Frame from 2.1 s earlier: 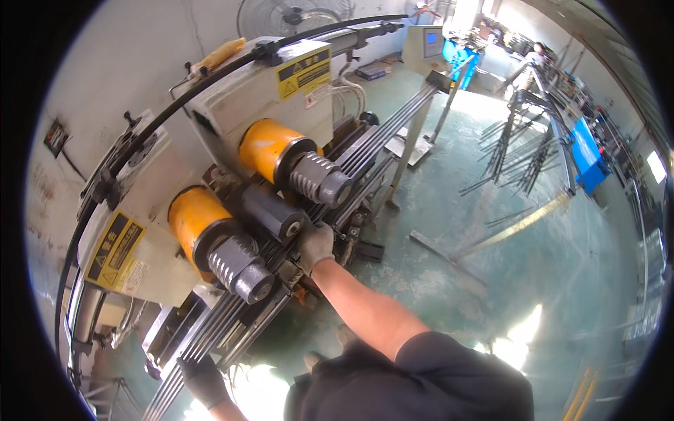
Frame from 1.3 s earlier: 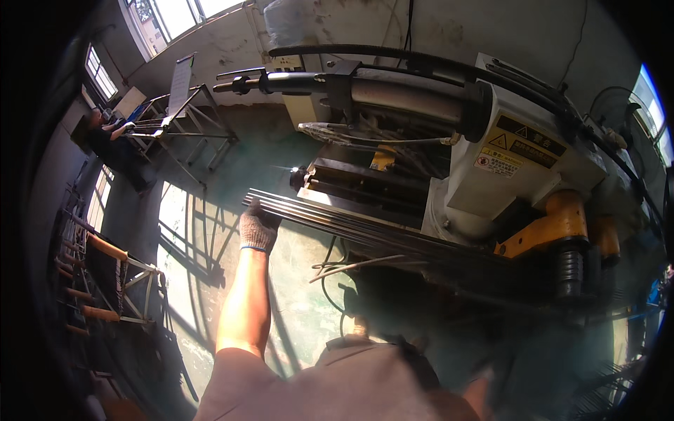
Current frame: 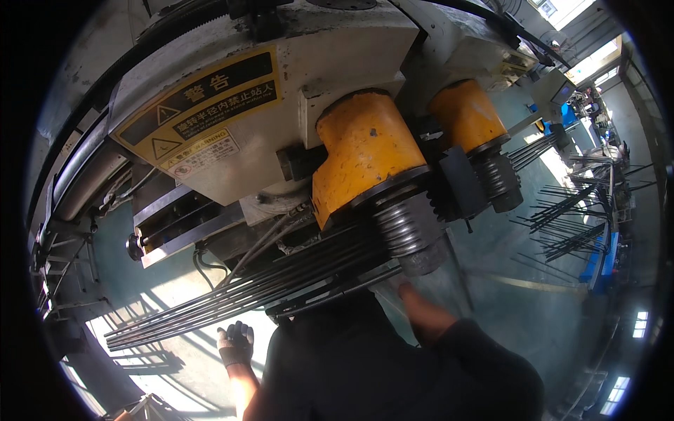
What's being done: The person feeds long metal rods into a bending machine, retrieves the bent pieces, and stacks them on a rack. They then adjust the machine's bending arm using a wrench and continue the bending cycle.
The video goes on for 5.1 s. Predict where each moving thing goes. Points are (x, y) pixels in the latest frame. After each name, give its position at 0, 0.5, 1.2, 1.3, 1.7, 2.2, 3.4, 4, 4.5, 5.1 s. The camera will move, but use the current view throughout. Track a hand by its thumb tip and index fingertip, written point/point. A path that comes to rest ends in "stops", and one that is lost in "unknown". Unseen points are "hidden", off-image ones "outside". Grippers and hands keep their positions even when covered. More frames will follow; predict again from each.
bundle of dark metal rods: (411, 229) (411, 229) (411, 229) (411, 229) (448, 213) (508, 257) (510, 296) (509, 292) (511, 279) (540, 268)
left hand: (248, 332)/(241, 331) (251, 306)/(248, 303) (229, 306)/(228, 301) (212, 311)/(210, 305) (130, 304)/(136, 279) unknown
right hand: (381, 268)/(386, 274) (391, 260)/(393, 260) (464, 257)/(466, 258) (484, 236)/(486, 234) (525, 162)/(533, 150) (568, 102)/(580, 90) unknown

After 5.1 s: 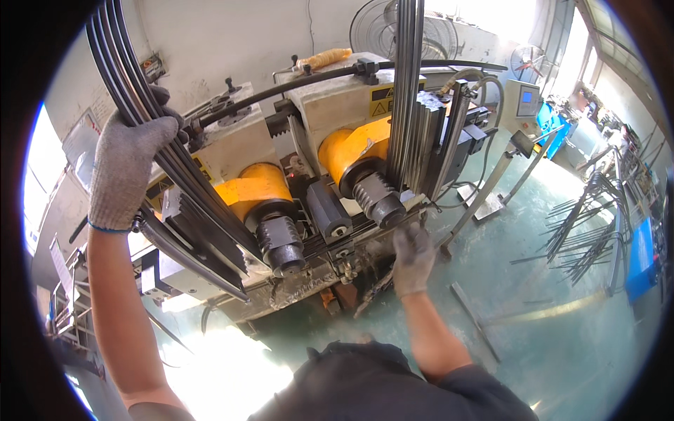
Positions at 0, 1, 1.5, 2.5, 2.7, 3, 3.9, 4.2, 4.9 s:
bundle of dark metal rods: (337, 240) (338, 267) outside hidden hidden hidden hidden hidden hidden
left hand: (168, 119)/(164, 101) (128, 172)/(134, 163) outside unknown
right hand: (399, 227)/(399, 225) (382, 246)/(381, 233) (306, 336)/(297, 320) unknown

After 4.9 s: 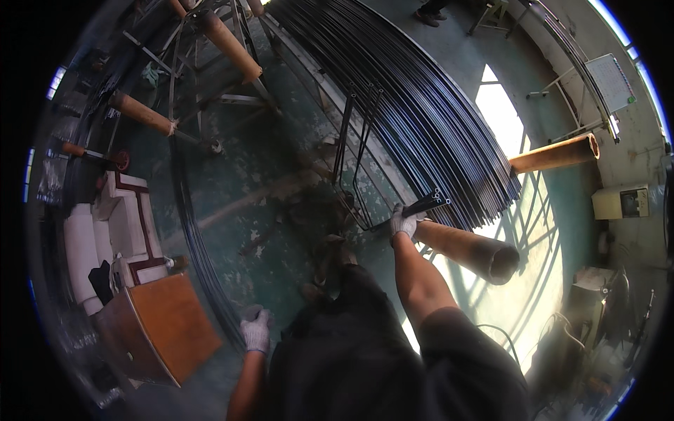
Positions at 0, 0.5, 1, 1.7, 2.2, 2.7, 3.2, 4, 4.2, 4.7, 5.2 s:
bundle of dark metal rods: (363, 216) (360, 214) (341, 204) hidden hidden hidden hidden hidden hidden hidden hidden
single U-shaped metal rod: hidden hidden (321, 213) (153, 379) (158, 368) (169, 347) (159, 351) stops
left hand: (266, 312)/(263, 306) (261, 292)/(258, 286) (257, 296)/(255, 291) (171, 326)/(171, 318) (164, 358)/(167, 358) (169, 376)/(170, 375) (164, 371)/(164, 373) (170, 365)/(169, 365) stops
right hand: (399, 204)/(401, 208) (411, 219)/(411, 225) (321, 241)/(328, 236) unknown

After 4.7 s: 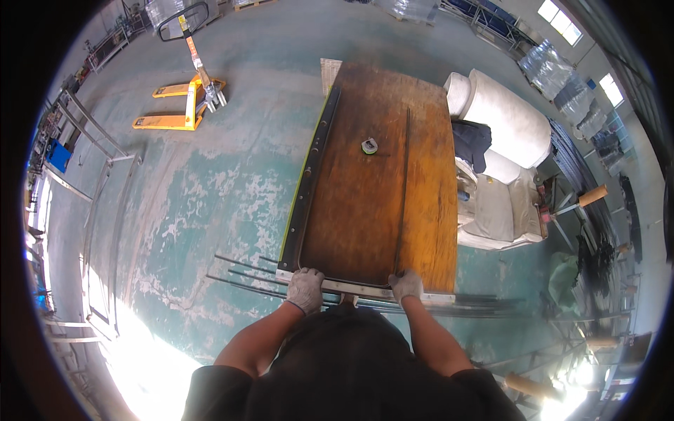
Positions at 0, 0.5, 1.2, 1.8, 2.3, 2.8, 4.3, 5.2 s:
single U-shaped metal rod: (348, 280) (350, 279) (324, 265) (344, 276) (349, 278) (348, 282) (347, 284) (346, 287)
left hand: (318, 287)/(320, 281) (321, 285)/(321, 279) (320, 241)/(326, 233) (304, 259)/(301, 248) (320, 286)/(323, 277) (317, 287)/(321, 281) (305, 283)/(307, 276) (295, 268)/(295, 264)
right hand: (391, 276)/(399, 277) (389, 276)/(396, 278) (333, 256)/(336, 252) (398, 252)/(399, 258) (391, 275)/(400, 266) (389, 281)/(399, 273) (393, 283)/(402, 280) (402, 272)/(407, 272)

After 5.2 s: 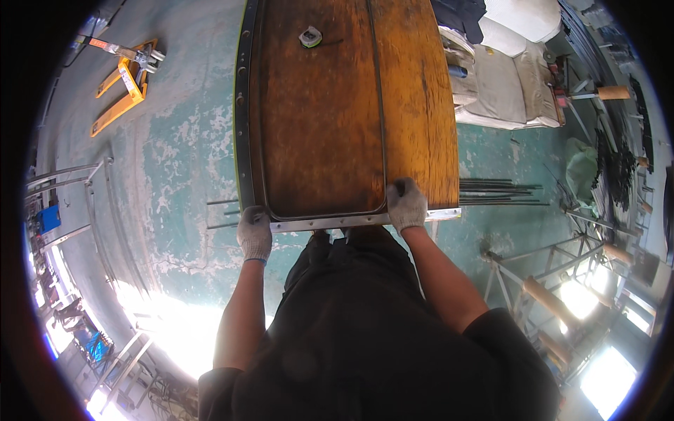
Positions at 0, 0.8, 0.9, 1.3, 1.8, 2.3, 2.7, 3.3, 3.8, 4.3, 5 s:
single U-shaped metal rod: (326, 216) (314, 206) (317, 197) (329, 184) (345, 228) (378, 316) (417, 328) (431, 345) stops
left hand: (263, 214)/(263, 208) (266, 205)/(261, 197) (269, 195)/(263, 187) (289, 209)/(288, 202) (396, 258)/(402, 253) (479, 347)/(479, 345) (484, 361)/(486, 358) (462, 359)/(463, 355) (451, 370)/(451, 367) (437, 392)/(446, 386) (408, 375)/(412, 366)
right hand: (389, 186)/(397, 183) (384, 181)/(389, 177) (391, 172)/(394, 170) (434, 248)/(439, 247) (469, 383)/(467, 373) (453, 420)/(455, 416) (438, 412)/(435, 410) (439, 402)/(436, 401) (413, 408)/(406, 406) (409, 409)/(404, 406) (405, 412)/(404, 411)

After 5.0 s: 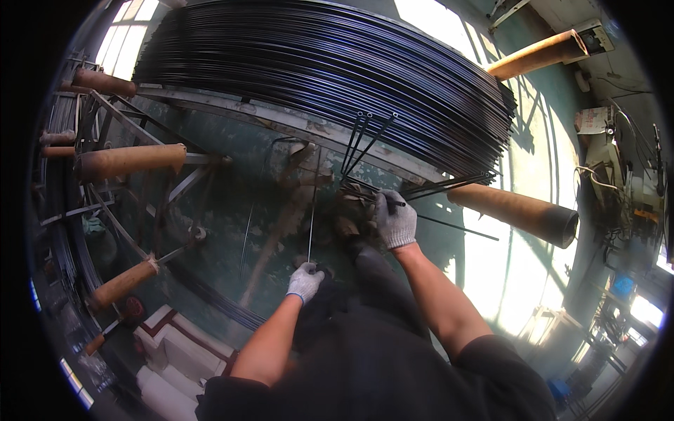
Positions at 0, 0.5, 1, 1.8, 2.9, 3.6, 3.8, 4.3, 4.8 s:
single U-shaped metal rod: (342, 258) (304, 292) (284, 396) outside outside outside outside outside outside
left hand: (322, 273)/(313, 265) (302, 273)/(286, 255) (270, 386)/(272, 387) outside outside outside outside outside outside
right hand: (379, 197)/(380, 195) (381, 292)/(382, 286) outside (295, 419)/(291, 411) (276, 420)/(271, 417) (281, 418)/(277, 415) (281, 417)/(276, 414) (280, 417)/(275, 414) outside

